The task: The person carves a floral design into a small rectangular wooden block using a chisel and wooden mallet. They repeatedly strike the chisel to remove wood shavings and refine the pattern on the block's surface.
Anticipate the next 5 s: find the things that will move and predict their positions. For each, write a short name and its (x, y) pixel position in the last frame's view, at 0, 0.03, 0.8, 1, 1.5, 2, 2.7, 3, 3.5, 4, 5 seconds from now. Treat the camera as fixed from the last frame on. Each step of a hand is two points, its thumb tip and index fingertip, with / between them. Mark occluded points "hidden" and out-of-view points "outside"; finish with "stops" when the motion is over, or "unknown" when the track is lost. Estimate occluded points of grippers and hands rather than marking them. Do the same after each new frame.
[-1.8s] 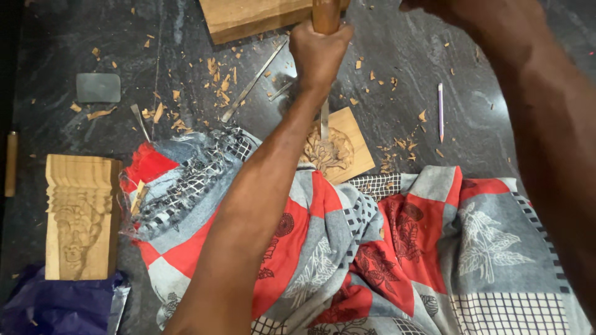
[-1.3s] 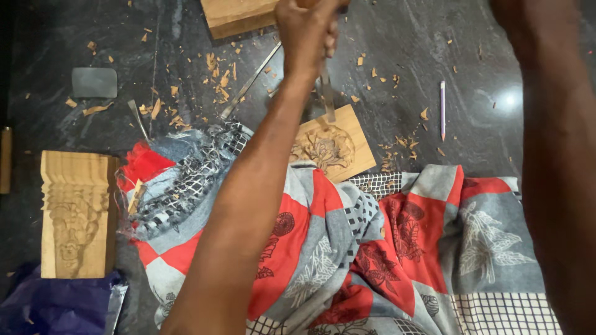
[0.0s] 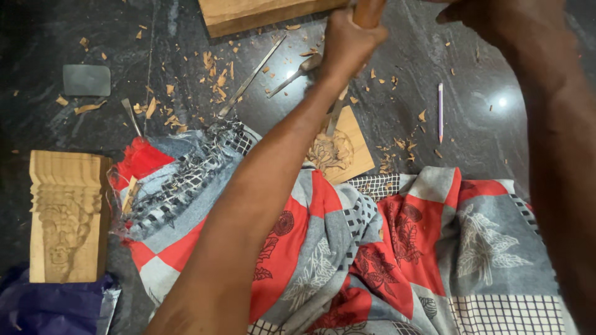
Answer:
large chisel with orange wooden handle: (352, 58) (352, 57) (310, 52) (315, 59) (326, 62) (331, 63) (343, 64) (336, 57) (334, 62) (339, 64) (340, 64)
wooden block mallet: hidden hidden (428, 124) (429, 117) (457, 93) (482, 53) (463, 11) (483, 9) (484, 13) (458, 7) (481, 11)
left hand: (382, 26)/(373, 31) (384, 28)/(375, 31) outside/(320, 15) (338, 10)/(330, 24) (356, 14)/(346, 30) (364, 18)/(350, 34) (376, 42)/(368, 43) (368, 16)/(356, 25) (362, 31)/(353, 26) (371, 36)/(363, 38) (371, 34)/(362, 36)
right hand: (434, 33)/outside (434, 34)/outside (403, 159)/(417, 155) (403, 152)/(418, 148) (422, 136)/(440, 131) (434, 104)/(459, 90) (430, 36)/outside (440, 37)/(469, 2) (448, 36)/(476, 13) (427, 26)/(454, 4) (445, 35)/(473, 18)

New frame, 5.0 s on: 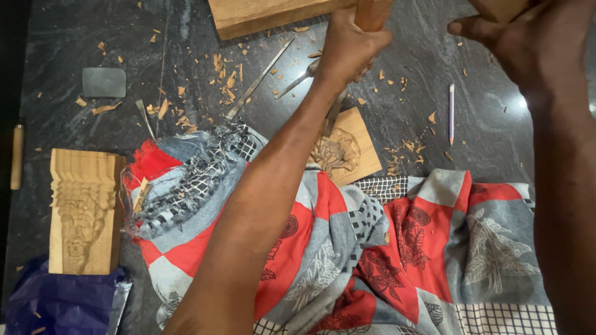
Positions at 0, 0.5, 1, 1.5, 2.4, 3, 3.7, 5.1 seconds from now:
large chisel with orange wooden handle: (352, 63) (356, 63) (362, 64) (369, 69) (338, 62) (338, 53) (298, 67) (237, 77)
wooden block mallet: (503, 8) (492, 9) (501, 16) (517, 38) (471, 111) (414, 142) (408, 142) (403, 143)
small chisel with dark handle: (305, 75) (305, 75) (305, 75) (305, 75) hidden hidden hidden (308, 131)
left hand: (385, 33)/(376, 34) (391, 38)/(381, 39) (397, 43)/(391, 42) (405, 59)/(397, 56) (379, 53)/(379, 44) (366, 15)/(365, 14) (318, 67)/(305, 39) (303, 110)/(299, 110)
right hand: (463, 34)/(494, 16) (455, 21)/outside (454, 47)/(487, 2) (457, 79)/(501, 28) (438, 155)/(459, 133) (400, 169)/(406, 167) (395, 172)/(398, 169) (391, 171)/(394, 167)

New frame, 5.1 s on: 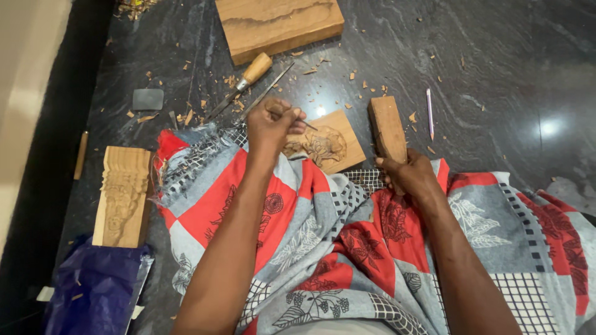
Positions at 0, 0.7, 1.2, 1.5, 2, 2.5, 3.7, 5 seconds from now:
wooden block mallet: (388, 135) (387, 134) (387, 134) (387, 134) (386, 135) (398, 122) (342, 135) (386, 122)
small chisel with dark handle: (290, 115) (283, 117) (295, 124) (297, 122) (298, 123) (304, 127) (309, 137) (307, 121)
left hand: (295, 109)/(292, 110) (288, 117)/(284, 108) (301, 125)/(300, 121) (305, 123)/(303, 119) (304, 123)/(304, 118) (309, 127)/(312, 123) (315, 136)/(314, 133) (320, 122)/(314, 122)
right hand: (379, 161)/(385, 159) (377, 162)/(383, 160) (378, 161)/(382, 159) (377, 161)/(383, 158) (377, 162)/(383, 160) (391, 164)/(395, 152) (358, 170)/(372, 132) (382, 161)/(421, 122)

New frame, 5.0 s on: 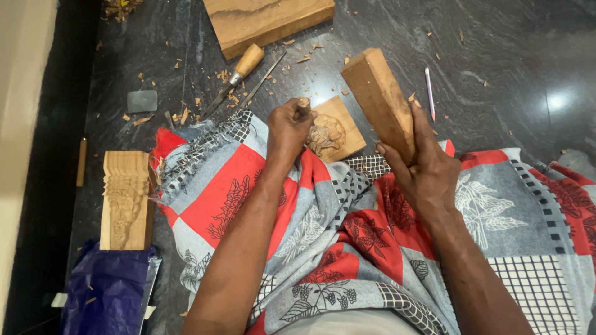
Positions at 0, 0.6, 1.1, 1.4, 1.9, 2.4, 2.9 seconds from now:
wooden block mallet: (382, 107) (346, 128) (381, 110) (385, 109) (383, 110) (355, 120) (390, 105)
small chisel with dark handle: (303, 112) (309, 127) (294, 111) (301, 111) (304, 111) (316, 120) (304, 111)
left hand: (316, 113)/(310, 112) (314, 122)/(315, 123) (303, 114)/(304, 107) (313, 111)/(310, 112) (315, 113)/(313, 114) (318, 120)/(321, 115) (315, 110)/(313, 107)
right hand: (380, 148)/(418, 104) (361, 167)/(376, 124) (381, 152)/(414, 112) (384, 151)/(417, 110) (382, 152)/(416, 110) (365, 160)/(387, 115) (388, 148)/(426, 106)

